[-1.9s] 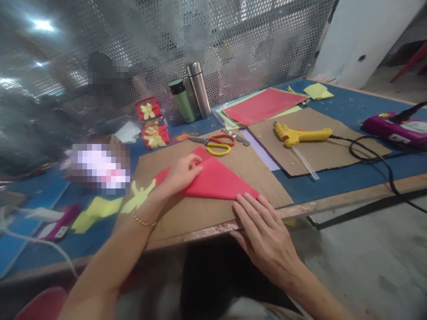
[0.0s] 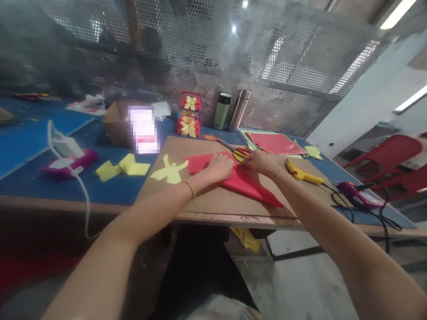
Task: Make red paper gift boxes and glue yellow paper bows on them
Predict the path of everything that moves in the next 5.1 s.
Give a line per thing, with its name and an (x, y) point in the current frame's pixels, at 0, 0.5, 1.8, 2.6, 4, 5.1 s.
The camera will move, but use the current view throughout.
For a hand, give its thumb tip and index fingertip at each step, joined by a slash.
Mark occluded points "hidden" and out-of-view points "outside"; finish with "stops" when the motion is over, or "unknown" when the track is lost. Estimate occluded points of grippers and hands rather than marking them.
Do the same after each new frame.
large folded red paper sheet: (243, 180) (243, 180) (242, 180) (244, 143) (232, 172) (238, 178)
left hand: (229, 168)/(231, 170) (229, 168)/(230, 170) (230, 169)/(231, 170) (209, 113)/(208, 117) (209, 157)/(212, 159) (199, 177)/(196, 182)

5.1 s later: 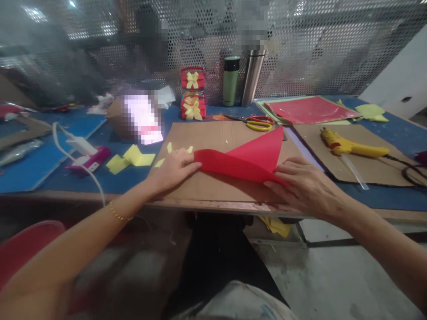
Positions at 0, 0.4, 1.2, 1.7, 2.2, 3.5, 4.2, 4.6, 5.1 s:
left hand: (200, 163)/(200, 168) (204, 158)/(197, 168) (203, 161)/(197, 163) stops
right hand: (265, 184)/(271, 190) (264, 173)/(277, 186) (263, 170)/(279, 179) (262, 170)/(274, 178) (264, 171)/(279, 175) (264, 173)/(280, 177) stops

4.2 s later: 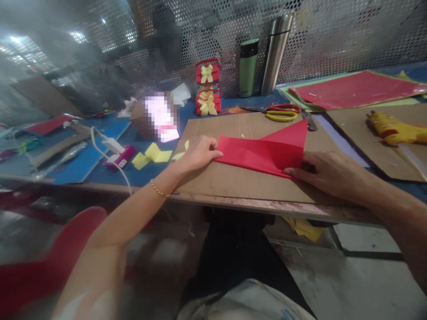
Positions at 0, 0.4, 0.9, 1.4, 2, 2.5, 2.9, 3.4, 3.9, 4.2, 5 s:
left hand: (220, 155)/(213, 157) (221, 152)/(213, 156) (219, 154)/(214, 156) (218, 153)/(218, 139) (212, 163)/(223, 158) (222, 172)/(223, 162) (224, 171)/(224, 165) (233, 174)/(242, 164) (227, 171)/(251, 166) (226, 171)/(255, 165) (228, 173)/(256, 168)
right hand: (285, 169)/(307, 173) (285, 169)/(308, 173) (286, 170)/(307, 174) (286, 170)/(306, 174) (285, 169)/(305, 174) (285, 169)/(305, 173) (284, 168)/(303, 173) (284, 164)/(302, 173) (284, 167)/(299, 173) (284, 167)/(298, 170) (276, 186)/(274, 189)

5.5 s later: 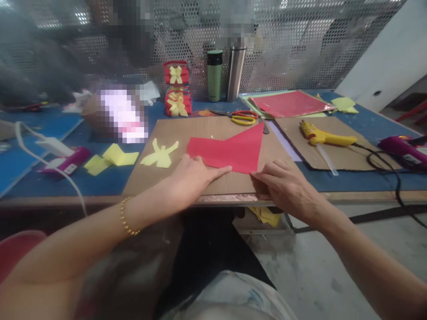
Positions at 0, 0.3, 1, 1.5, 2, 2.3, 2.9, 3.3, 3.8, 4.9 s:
flat metal knife: (265, 127) (265, 127) (265, 127) (265, 127) (265, 127) (265, 127) (259, 118) (262, 120) (260, 138) (268, 175)
left hand: (200, 174)/(229, 168) (201, 178)/(227, 168) (180, 175)/(188, 164) (198, 174)/(202, 169) (189, 168)/(192, 167) (222, 173)/(223, 159) (224, 174)/(224, 157) (223, 173)/(223, 157) (225, 174)/(224, 157) (230, 176)/(230, 162)
right hand: (260, 183)/(255, 188) (249, 178)/(237, 180) (234, 187)/(231, 182) (231, 178)/(222, 175) (230, 180)/(226, 177) (232, 183)/(224, 175) (252, 126)/(258, 120) (254, 123)/(260, 117) (274, 145)/(267, 145) (276, 181)/(259, 173)

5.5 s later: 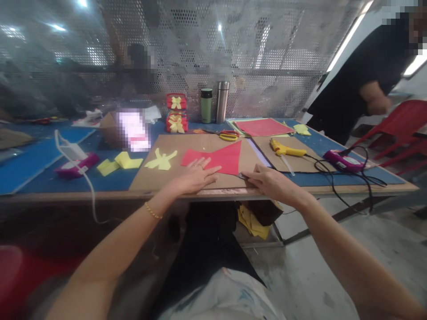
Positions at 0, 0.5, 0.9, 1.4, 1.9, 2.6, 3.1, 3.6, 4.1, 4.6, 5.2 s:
flat metal knife: (243, 178) (239, 178) (235, 178) (236, 178) (230, 177) (225, 176) (223, 176) (234, 174) (231, 173) (227, 174) (224, 175)
left hand: (218, 176)/(220, 167) (218, 176)/(216, 166) (217, 176)/(211, 160) stops
right hand: (249, 180)/(240, 180) (246, 181)/(240, 184) (239, 180)/(241, 188) (243, 179)/(243, 185) (233, 177)/(236, 182) (229, 177)/(231, 184) (229, 177)/(231, 183) (240, 174)/(237, 177) (235, 175)/(233, 178) (232, 174)/(231, 178) (229, 175)/(228, 180)

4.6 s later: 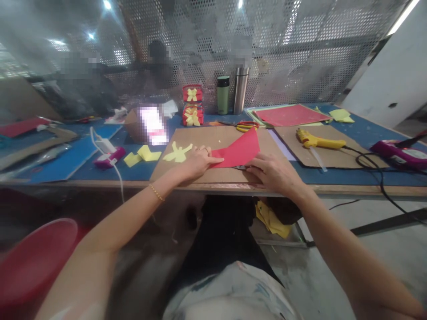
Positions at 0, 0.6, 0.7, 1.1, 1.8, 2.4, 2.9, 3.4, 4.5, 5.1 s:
large folded red paper sheet: (238, 152) (237, 153) (238, 152) (239, 151) (240, 150) (241, 150) (241, 150) hidden (241, 148) (229, 146)
flat metal knife: (244, 167) (240, 169) (241, 169) (235, 169) (225, 169) (221, 170) (219, 171) (249, 156) (266, 145) (266, 144)
left hand: (214, 160)/(221, 163) (213, 162)/(224, 162) (210, 162)/(224, 162) (207, 161)/(222, 161) (201, 162)/(223, 163) stops
right hand: (249, 167)/(247, 172) (246, 168)/(244, 173) (246, 168)/(244, 174) (240, 168)/(239, 173) (233, 167)/(232, 172) (228, 169)/(230, 174) (225, 170)/(226, 175) (261, 160)/(257, 162) (267, 152)/(268, 153) (268, 149)/(269, 153)

